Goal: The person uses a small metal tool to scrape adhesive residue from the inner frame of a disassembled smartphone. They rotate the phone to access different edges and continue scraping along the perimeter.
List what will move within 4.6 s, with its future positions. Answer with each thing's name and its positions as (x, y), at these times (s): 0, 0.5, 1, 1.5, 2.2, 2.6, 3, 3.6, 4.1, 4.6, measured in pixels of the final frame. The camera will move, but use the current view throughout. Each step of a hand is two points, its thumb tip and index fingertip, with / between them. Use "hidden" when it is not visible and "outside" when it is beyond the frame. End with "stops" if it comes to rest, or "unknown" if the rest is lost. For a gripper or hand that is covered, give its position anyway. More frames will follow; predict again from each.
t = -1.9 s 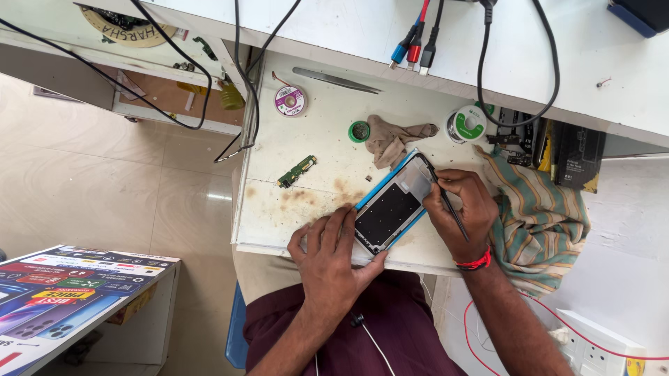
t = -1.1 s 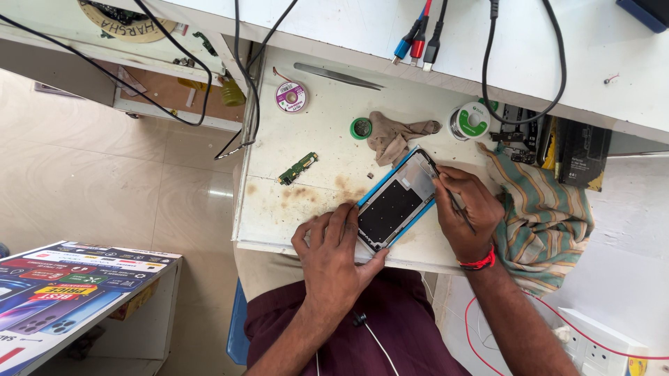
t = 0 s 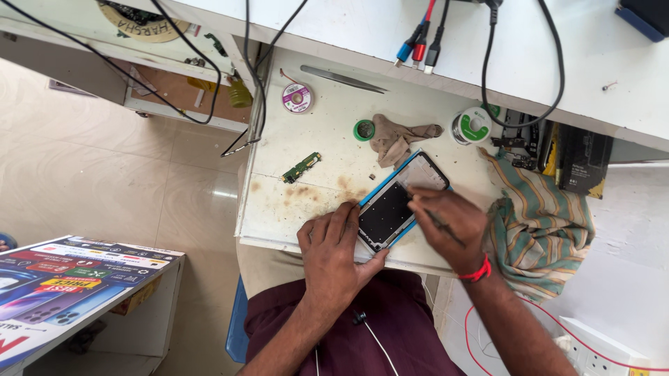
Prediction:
black tweezers: (435, 218) (407, 257) (413, 241) (403, 247) (406, 240) (408, 239) (412, 239) (415, 236) stops
right hand: (411, 204)/(417, 201) (380, 235)/(388, 228) (381, 233)/(385, 226) (371, 239)/(377, 232) (374, 234)/(377, 228) (375, 235)/(377, 228) (377, 234)/(378, 227) (380, 233)/(382, 229) stops

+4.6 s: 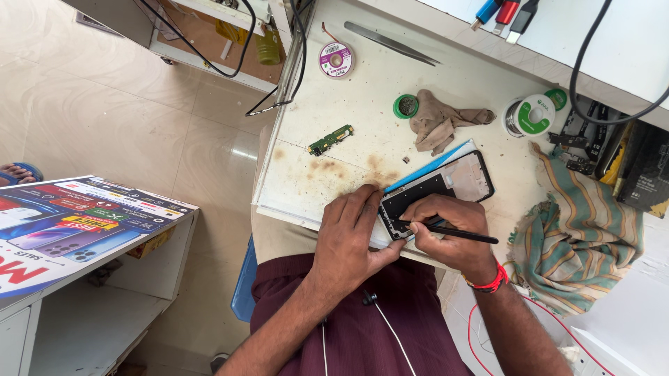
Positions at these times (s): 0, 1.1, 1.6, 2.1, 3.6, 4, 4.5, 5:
left hand: (400, 242)/(379, 191) (389, 241)/(384, 186) (389, 241)/(384, 187) (390, 240)/(385, 186) (373, 219)/(383, 185) stops
right hand: (413, 224)/(416, 221) (418, 232)/(417, 224) (418, 233)/(416, 225) (417, 235)/(416, 230) (418, 245)/(417, 238) (415, 247)/(415, 239) (417, 245)/(416, 239) (418, 239)/(418, 231)

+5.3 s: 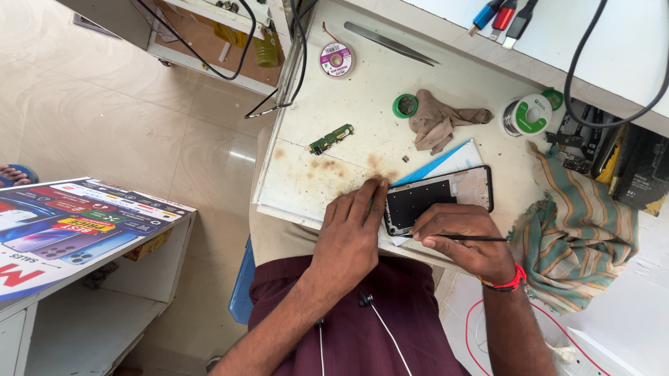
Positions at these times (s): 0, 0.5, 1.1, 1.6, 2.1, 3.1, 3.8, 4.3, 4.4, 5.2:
black tweezers: (455, 237) (454, 239) (468, 222) (481, 232) (472, 227) (452, 217) (463, 214) (456, 217) (459, 218) (493, 211)
left hand: (368, 223)/(381, 183) (372, 223)/(382, 183) (373, 238)/(387, 179) (396, 243)/(385, 182) (396, 241)/(386, 182) stops
right hand: (424, 241)/(423, 239) (424, 247)/(420, 239) (459, 219)/(434, 212) (470, 241)/(448, 216) (445, 229)/(439, 220) (425, 225)/(421, 221) (437, 221)/(433, 217) (429, 223)/(422, 221) (431, 224)/(425, 221) (465, 216)/(459, 213)

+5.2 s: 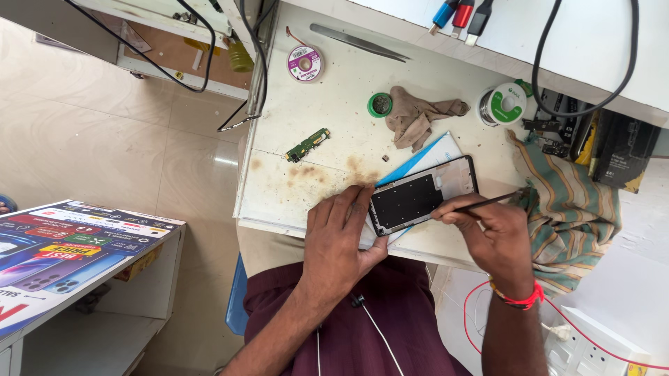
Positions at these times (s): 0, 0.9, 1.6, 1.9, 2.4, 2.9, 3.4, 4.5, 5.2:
black tweezers: (476, 206) (437, 226) (447, 209) (465, 205) (507, 181) (542, 208) (528, 201) (456, 227) (452, 225)
left hand: (383, 239)/(368, 186) (386, 236)/(369, 189) (385, 239)/(368, 188) (387, 236)/(369, 189) (388, 239)/(370, 189) (389, 243)/(373, 189) (395, 247)/(374, 185) (385, 233)/(384, 194) (380, 229)/(389, 205)
right hand: (449, 213)/(443, 210) (413, 229)/(405, 227) (423, 219)/(413, 220) (439, 214)/(430, 217) (487, 190)/(478, 191) (545, 214)/(529, 203) (509, 215)/(497, 209) (425, 235)/(424, 227) (422, 235)/(421, 226)

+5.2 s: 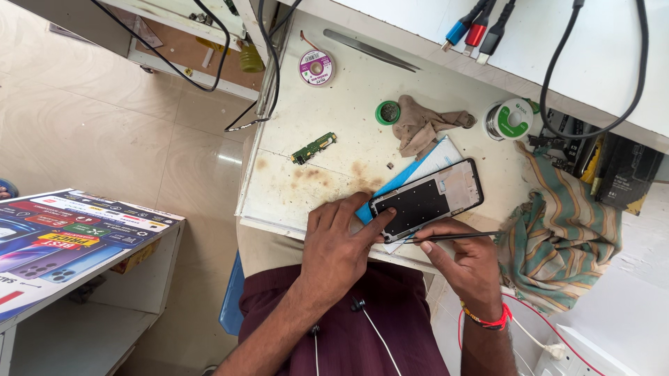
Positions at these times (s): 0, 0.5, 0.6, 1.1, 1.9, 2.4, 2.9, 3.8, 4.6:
black tweezers: (453, 236) (450, 233) (451, 233) (445, 231) (447, 226) (454, 219) (447, 235) (449, 238) (417, 267)
right hand: (422, 244)/(422, 236) (423, 241)/(421, 234) (421, 241)/(419, 235) (418, 241)/(415, 234) (419, 235)/(418, 234) (424, 227)/(420, 224) (416, 239)/(416, 237) (416, 239)/(415, 238) (401, 255)/(403, 249)

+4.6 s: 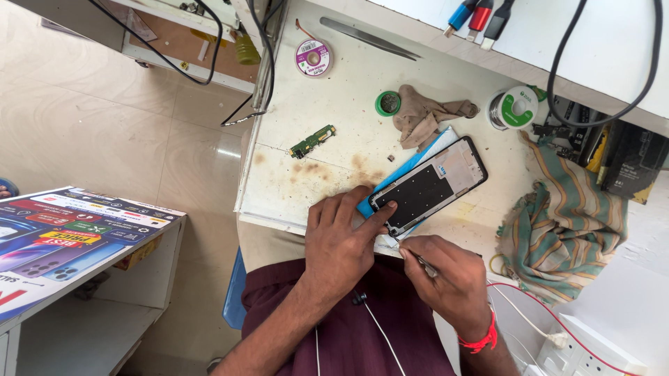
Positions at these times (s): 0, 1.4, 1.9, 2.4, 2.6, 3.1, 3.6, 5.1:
smartphone inner frame: (429, 187) (426, 181) (426, 182) (428, 181) (428, 181) (432, 181) (440, 184) (450, 288)
black tweezers: (420, 261) (464, 232) (457, 232) (450, 246) (508, 250) (505, 230) (520, 228) (532, 234)
blue and white flat packet: (418, 185) (418, 185) (418, 185) (418, 185) (418, 185) (427, 183) (441, 187) (452, 199)
left hand: (385, 230)/(391, 205) (377, 224)/(391, 207) (375, 226)/(389, 208) (388, 256)/(387, 246) (375, 245)/(377, 243) (416, 216)/(397, 160) (427, 202)/(413, 164) (425, 303)/(419, 274)
right hand: (404, 250)/(406, 243) (427, 229)/(431, 227) (423, 230)/(420, 233) (415, 248)/(409, 243) (493, 250)/(479, 243) (474, 218)/(466, 212) (504, 221)/(485, 216) (515, 228)/(491, 222)

